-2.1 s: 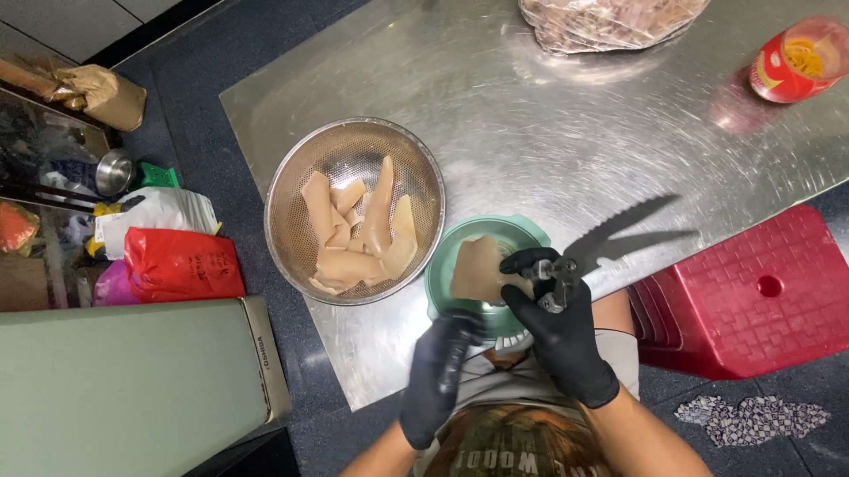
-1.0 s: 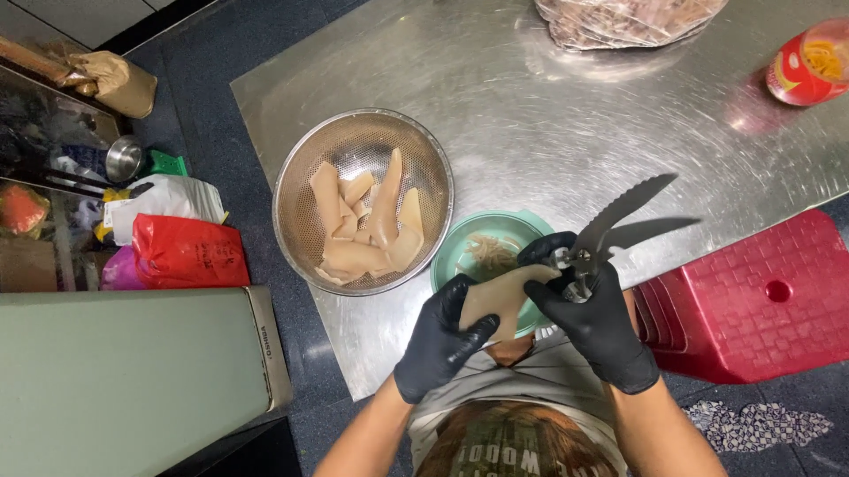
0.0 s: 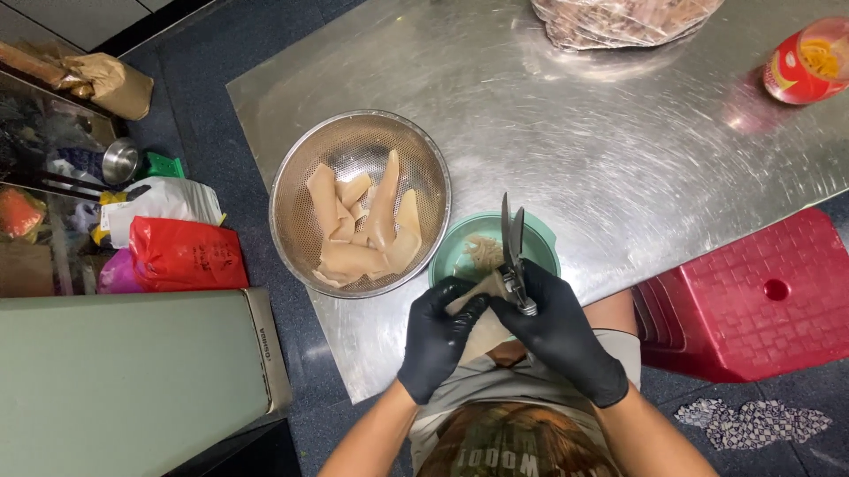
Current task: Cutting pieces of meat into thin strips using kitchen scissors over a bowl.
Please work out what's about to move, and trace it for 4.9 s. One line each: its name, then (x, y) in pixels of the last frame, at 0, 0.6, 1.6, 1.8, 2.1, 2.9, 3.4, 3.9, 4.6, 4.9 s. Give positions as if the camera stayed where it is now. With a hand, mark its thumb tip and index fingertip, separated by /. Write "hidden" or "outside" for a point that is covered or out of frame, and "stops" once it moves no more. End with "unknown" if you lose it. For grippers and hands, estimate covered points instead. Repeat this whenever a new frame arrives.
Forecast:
metal kitchen scissors: (515, 272) (520, 288) (522, 312) (521, 322) (522, 326) (521, 338) stops
flat piece of pale pork skin: (483, 310) (469, 283) (485, 272) (482, 285) (491, 295) (488, 309) (494, 321) (489, 304) (489, 308) (491, 318)
green plastic bowl: (494, 272) (534, 344) (505, 269) stops
left hand: (490, 293)/(483, 286) (457, 259)/(462, 260) (477, 258)/(471, 269) (473, 271)/(470, 281) (483, 280)/(477, 293) (485, 286)/(475, 301) (496, 300)/(487, 313) (487, 285)/(481, 296) (490, 289)/(483, 301) (498, 295)/(498, 300)
right hand: (480, 294)/(490, 292) (491, 296)/(497, 288) (512, 332)/(507, 347) (511, 344)/(501, 345) (511, 349)/(501, 352) (509, 355)/(511, 380) (514, 351)/(516, 377) (514, 360)/(497, 348) (516, 357)/(509, 371) (516, 351)/(520, 375)

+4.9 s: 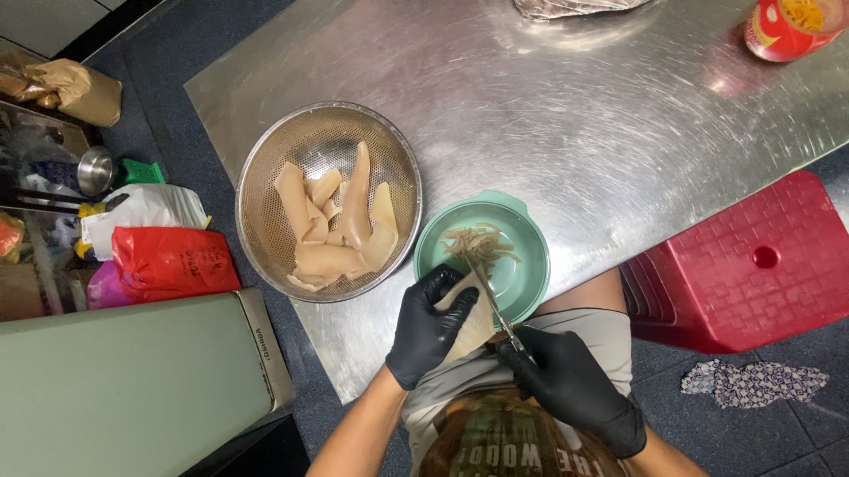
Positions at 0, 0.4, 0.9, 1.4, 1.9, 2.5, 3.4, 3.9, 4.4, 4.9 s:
flat piece of pale pork skin: (470, 313) (455, 293) (457, 294) (458, 294) (464, 300) (462, 298) (466, 302) (471, 312) stops
left hand: (475, 289)/(476, 293) (450, 272)/(446, 281) (447, 271)/(445, 282) (448, 272)/(445, 280) (456, 274)/(451, 288) (455, 276)/(451, 288) (464, 278)/(452, 293) (472, 287)/(469, 293) (465, 280)/(455, 293) (467, 284)/(460, 294)
right hand: (497, 345)/(504, 368) (503, 345)/(490, 346) (495, 354)/(483, 345) (501, 353)/(506, 373) (498, 352)/(490, 362) (501, 349)/(499, 358) (500, 344)/(490, 363) (500, 341)/(495, 362) (499, 352)/(487, 347) (500, 348)/(522, 387)

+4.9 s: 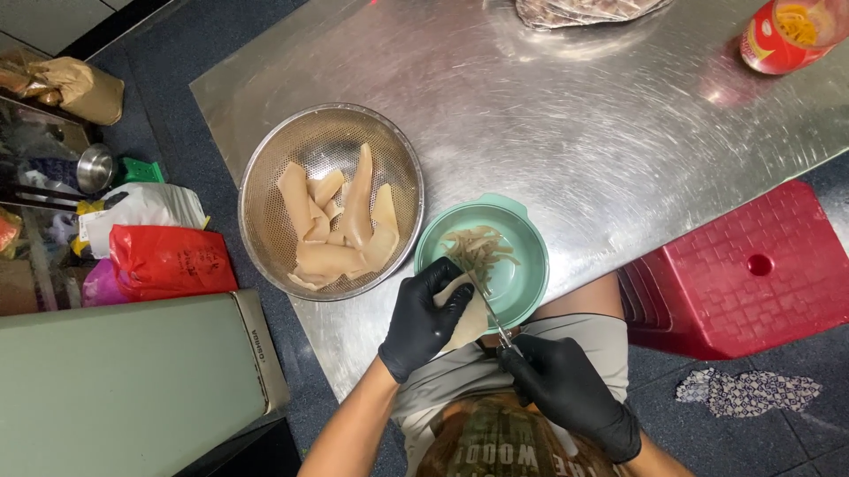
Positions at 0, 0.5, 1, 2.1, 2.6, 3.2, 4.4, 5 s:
flat piece of pale pork skin: (467, 311) (473, 312) (454, 289) (464, 295) (470, 311) (470, 311) (467, 296) (463, 299)
left hand: (468, 285)/(460, 295) (473, 291)/(458, 304) (440, 270)/(435, 286) (451, 275)/(443, 293) (468, 289)/(459, 299) (467, 288)/(456, 302) (458, 278)/(455, 286) (452, 276)/(446, 288)
right hand: (499, 350)/(520, 389) (502, 342)/(503, 370) (506, 347)/(506, 364) (503, 347)/(504, 375) (501, 350)/(505, 365) (504, 349)/(509, 377) (504, 348)/(507, 371) (505, 350)/(509, 378)

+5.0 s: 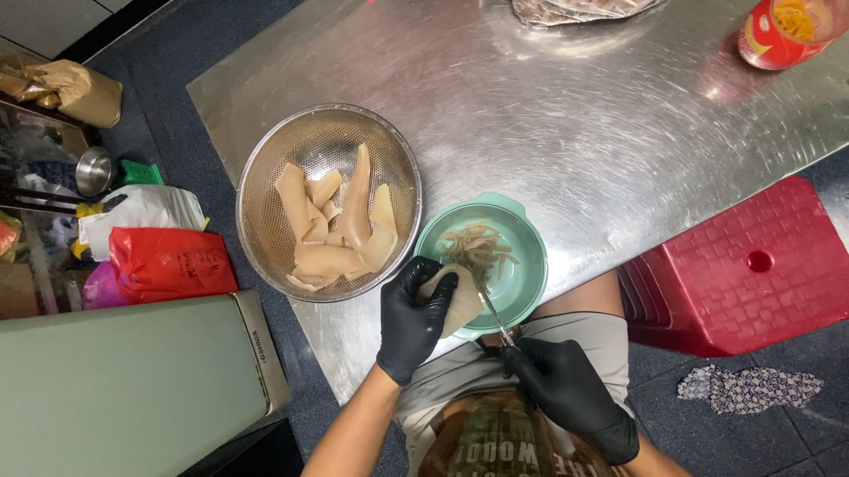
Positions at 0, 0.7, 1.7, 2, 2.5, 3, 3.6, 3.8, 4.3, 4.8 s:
left hand: (450, 275)/(443, 287) (465, 289)/(453, 302) (454, 281)/(450, 287) (454, 284)/(446, 292) (448, 284)/(449, 280) (460, 287)/(453, 291) (451, 293)/(454, 290) (453, 291)/(450, 298) (446, 275)/(438, 287) (449, 275)/(440, 294)
right hand: (504, 348)/(508, 376) (500, 350)/(515, 381) (500, 348)/(503, 370) (501, 350)/(511, 380) (512, 350)/(522, 376) (502, 351)/(509, 375) (505, 350)/(506, 378) (504, 349)/(510, 381) (512, 350)/(492, 342) (503, 360)/(505, 385)

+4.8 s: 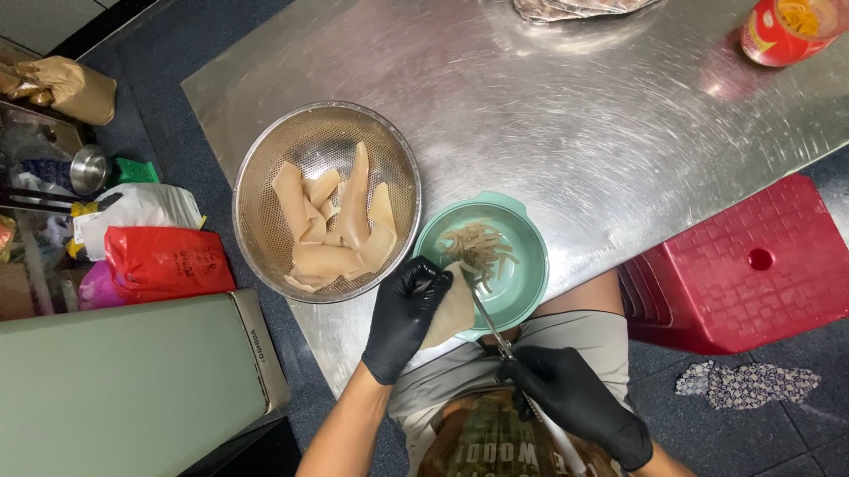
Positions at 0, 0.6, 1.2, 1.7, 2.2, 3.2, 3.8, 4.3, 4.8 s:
left hand: (449, 275)/(440, 294) (456, 286)/(444, 303) (435, 278)/(432, 283) (445, 284)/(441, 286) (445, 281)/(441, 289) (461, 296)/(450, 305) (462, 296)/(449, 304) (440, 284)/(440, 285) (441, 277)/(440, 279)
right hand: (503, 360)/(505, 386) (501, 344)/(498, 374) (502, 362)/(483, 343) (497, 361)/(481, 350) (498, 363)/(494, 372) (500, 363)/(491, 361) (502, 360)/(513, 383) (505, 354)/(499, 366) (499, 357)/(486, 357)

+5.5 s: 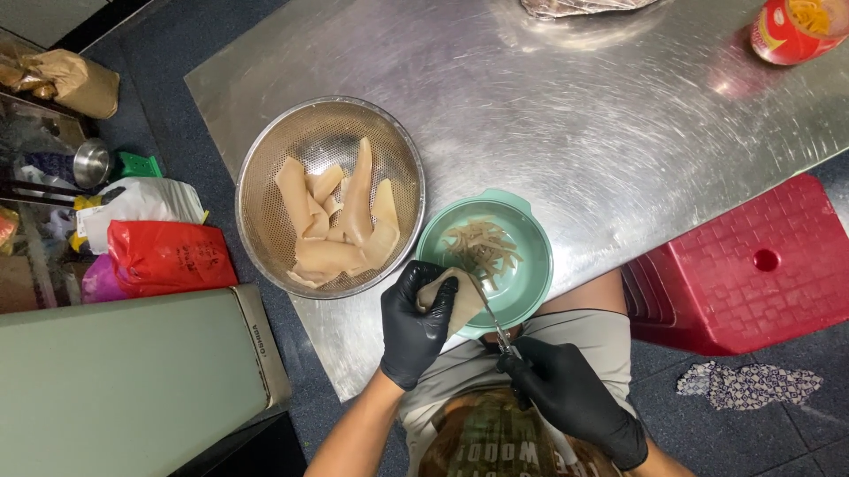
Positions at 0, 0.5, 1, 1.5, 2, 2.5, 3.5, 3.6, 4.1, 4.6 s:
flat piece of pale pork skin: (460, 298) (456, 303) (461, 316) (461, 311) (455, 288) (453, 287) (458, 295) (453, 292) (462, 310) (462, 306)
left hand: (450, 279)/(447, 285) (449, 286)/(447, 286) (460, 294)/(453, 302) (453, 292)/(449, 298) (436, 270)/(435, 279) (436, 269)/(436, 281) (444, 276)/(442, 285) (441, 276)/(440, 281) (460, 286)/(453, 294) (457, 287)/(450, 294)
right hand: (501, 359)/(495, 366) (512, 360)/(498, 364) (504, 362)/(496, 364) (506, 359)/(506, 372) (507, 356)/(494, 354) (503, 359)/(490, 351) (511, 356)/(515, 376) (514, 356)/(525, 376) (505, 357)/(517, 377) (508, 356)/(529, 382)

